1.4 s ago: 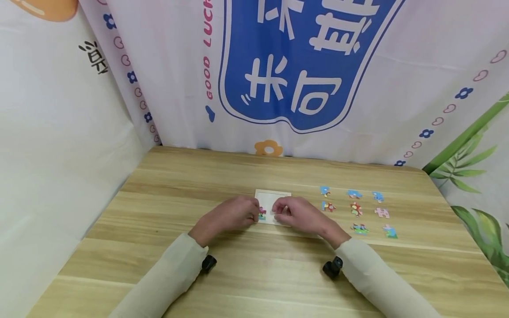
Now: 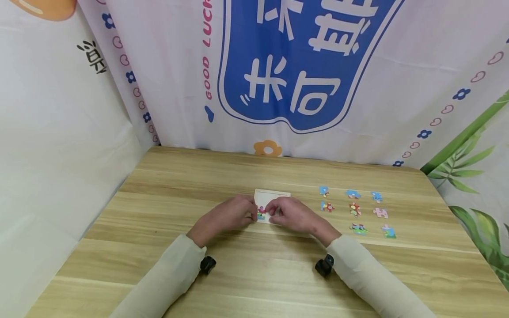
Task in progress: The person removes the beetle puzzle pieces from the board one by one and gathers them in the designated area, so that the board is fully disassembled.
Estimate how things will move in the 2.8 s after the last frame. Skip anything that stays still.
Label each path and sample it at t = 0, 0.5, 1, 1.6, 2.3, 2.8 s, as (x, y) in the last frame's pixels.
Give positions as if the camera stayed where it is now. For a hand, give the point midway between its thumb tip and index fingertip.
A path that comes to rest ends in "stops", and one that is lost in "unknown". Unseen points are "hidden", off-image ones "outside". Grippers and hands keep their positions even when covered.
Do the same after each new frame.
pink and teal puzzle piece: (261, 214) (262, 214) (261, 214) (266, 213) (307, 217) hidden
right hand: (260, 216) (260, 214) (257, 211) (264, 209) (304, 212) unknown

